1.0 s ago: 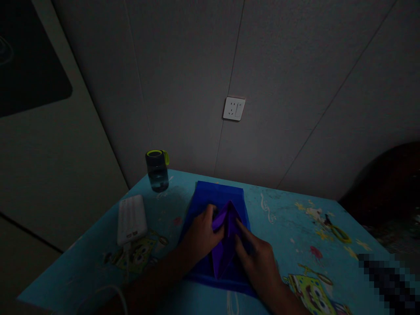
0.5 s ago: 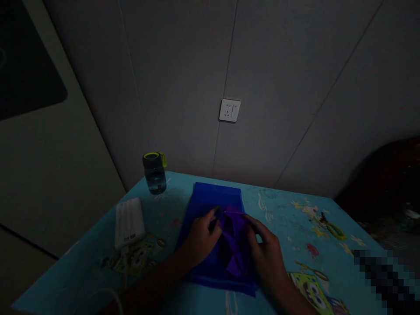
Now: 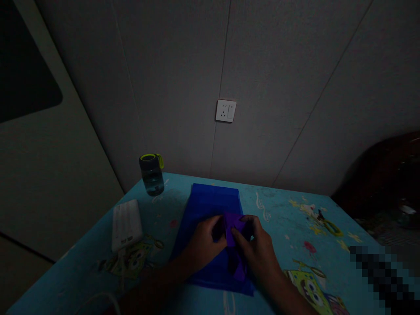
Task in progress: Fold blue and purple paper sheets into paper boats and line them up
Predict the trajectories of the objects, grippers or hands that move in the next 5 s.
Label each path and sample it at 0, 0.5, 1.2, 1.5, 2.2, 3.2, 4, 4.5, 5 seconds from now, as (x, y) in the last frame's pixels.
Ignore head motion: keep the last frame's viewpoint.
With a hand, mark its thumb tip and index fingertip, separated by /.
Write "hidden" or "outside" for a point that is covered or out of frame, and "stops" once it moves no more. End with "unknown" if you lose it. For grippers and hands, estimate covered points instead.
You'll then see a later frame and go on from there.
purple paper sheet: (235, 242) (231, 242) (226, 245) (226, 244) (232, 234) (231, 225) (244, 218) (239, 223) (240, 239)
left hand: (228, 234)/(231, 219) (223, 218)/(225, 228) (220, 223)/(227, 223) (222, 233)/(228, 221) (224, 230)/(227, 209) (218, 223)/(217, 206) (209, 209)/(202, 189) (205, 201)/(197, 189) (207, 204)/(202, 192)
right hand: (236, 229)/(240, 223) (236, 231)/(233, 218) (230, 232)/(227, 216) (230, 232)/(227, 217) (244, 220)/(241, 208) (247, 222)/(259, 198) (290, 203)/(282, 206) (283, 204)/(274, 204) (281, 207)/(274, 218)

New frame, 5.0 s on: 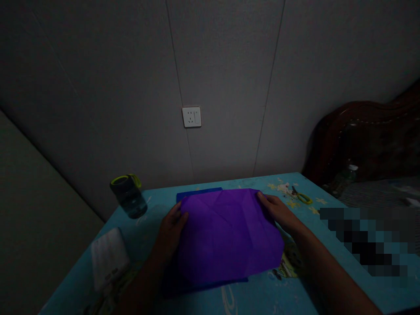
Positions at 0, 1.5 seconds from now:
purple paper sheet: (227, 234) (207, 206)
left hand: (190, 210)/(185, 200) (181, 235)/(160, 214)
right hand: (256, 193)/(254, 205) (247, 189)/(250, 201)

